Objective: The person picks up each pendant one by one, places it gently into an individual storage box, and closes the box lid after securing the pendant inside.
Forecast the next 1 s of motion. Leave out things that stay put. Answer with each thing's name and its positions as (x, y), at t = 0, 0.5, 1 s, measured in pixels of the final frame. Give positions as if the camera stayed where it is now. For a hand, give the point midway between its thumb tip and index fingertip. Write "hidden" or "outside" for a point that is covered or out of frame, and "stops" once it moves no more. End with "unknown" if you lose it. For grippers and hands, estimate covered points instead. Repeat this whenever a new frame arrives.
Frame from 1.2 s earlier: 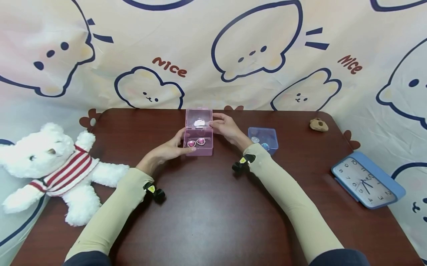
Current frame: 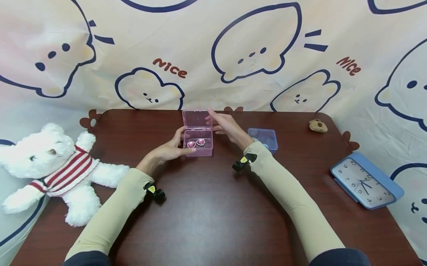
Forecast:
right hand: (202, 115) (201, 118) (201, 127)

